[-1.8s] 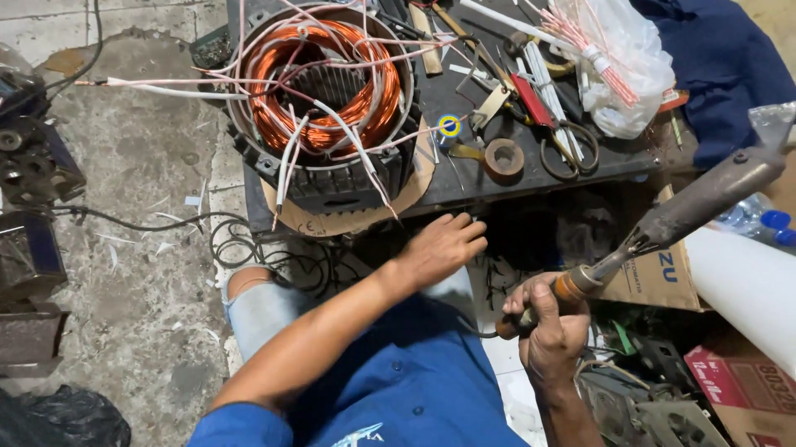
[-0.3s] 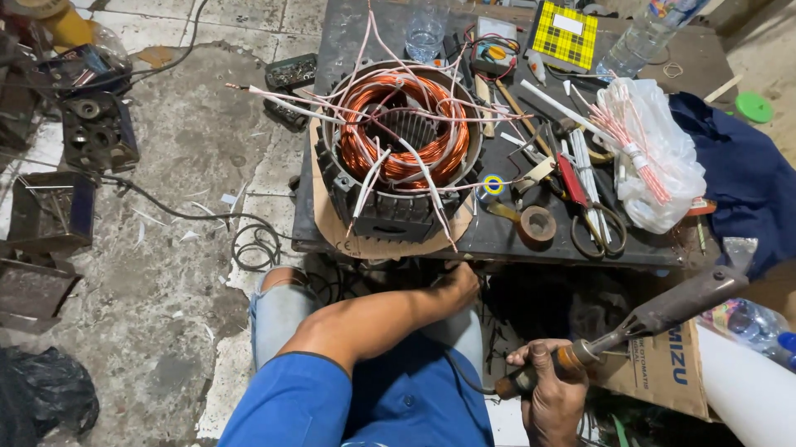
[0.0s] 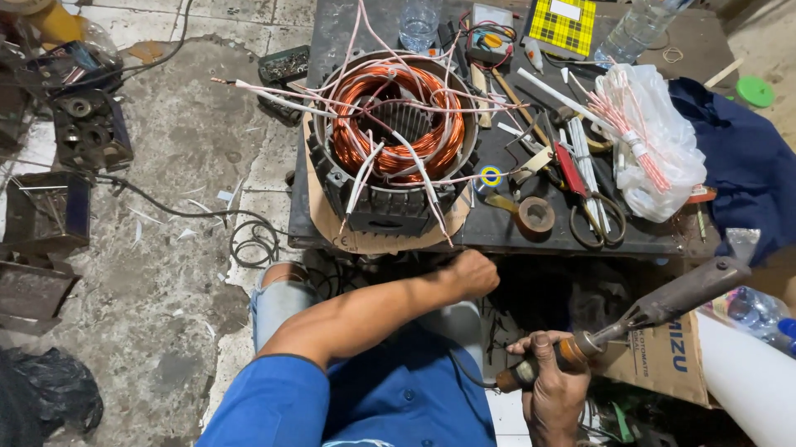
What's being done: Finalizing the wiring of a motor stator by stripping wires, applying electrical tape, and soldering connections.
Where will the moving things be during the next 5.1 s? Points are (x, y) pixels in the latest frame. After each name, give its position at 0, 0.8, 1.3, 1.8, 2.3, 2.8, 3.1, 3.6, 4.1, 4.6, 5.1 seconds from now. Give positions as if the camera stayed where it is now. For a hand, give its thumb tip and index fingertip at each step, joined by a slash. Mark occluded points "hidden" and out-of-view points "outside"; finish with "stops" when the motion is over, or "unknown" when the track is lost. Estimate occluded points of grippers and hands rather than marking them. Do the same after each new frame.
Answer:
large soldering iron: (628, 322) (687, 274) (613, 261) (709, 250) (621, 274) (624, 302) (615, 309) (606, 288) (670, 229) (698, 151) (654, 148)
thin solder wire: hidden (505, 275) (505, 268) (515, 266) (565, 257) (543, 272) (520, 288) (417, 238) (377, 231) (356, 228) (386, 227)
left hand: (490, 277)/(478, 290) (494, 266)/(504, 266) (503, 260)/(510, 260) (454, 265)/(456, 268) (564, 263)/(586, 272) (598, 209)/(629, 196) (552, 166)/(582, 129) (355, 18)/outside outside (470, 99)/(475, 111) (459, 147)/(470, 152)
right hand: (540, 332)/(540, 341) (573, 267)/(574, 272) (520, 270)/(524, 266) (584, 255)/(591, 252) (503, 314)/(516, 308) (509, 331)/(517, 330) (503, 338)/(507, 337) (503, 334)/(502, 328) (594, 290)/(600, 281) (636, 219)/(637, 209) (618, 211)/(626, 215)

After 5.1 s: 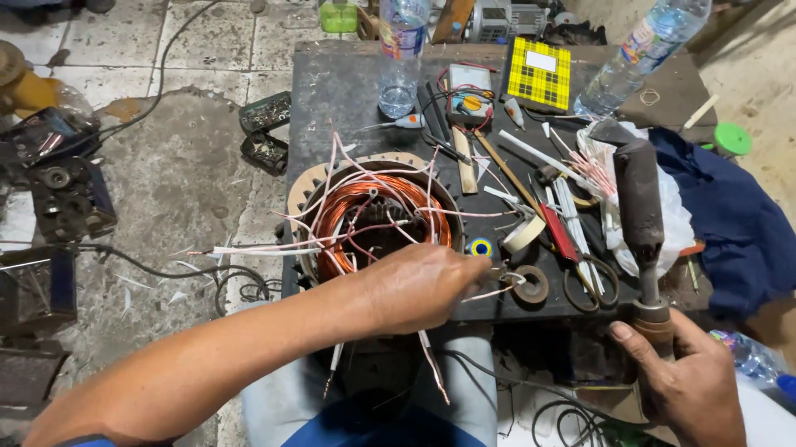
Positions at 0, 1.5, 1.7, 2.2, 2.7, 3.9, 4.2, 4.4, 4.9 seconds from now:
large soldering iron: (647, 261) (593, 229) (591, 232) (591, 232) (590, 256) (545, 334) (542, 341) (539, 340) (523, 335)
thin solder wire: (386, 341) (370, 314) (371, 311) (371, 316) stops
red utility knife: (557, 231) (557, 231) (557, 231) (557, 231) (557, 231) (557, 231) (568, 214) (594, 216) (674, 275)
left hand: (455, 282)/(466, 286) (451, 172)/(431, 163) (421, 148)/(418, 149) (411, 149)/(405, 148) unknown
right hand: (617, 326)/(625, 325) (602, 290)/(606, 295) (600, 295)/(600, 283) (596, 297)/(598, 297) (570, 323)/(561, 310) (554, 240)/(565, 232) (575, 232)/(578, 244) (593, 237)/(595, 239) (679, 294)/(690, 277)

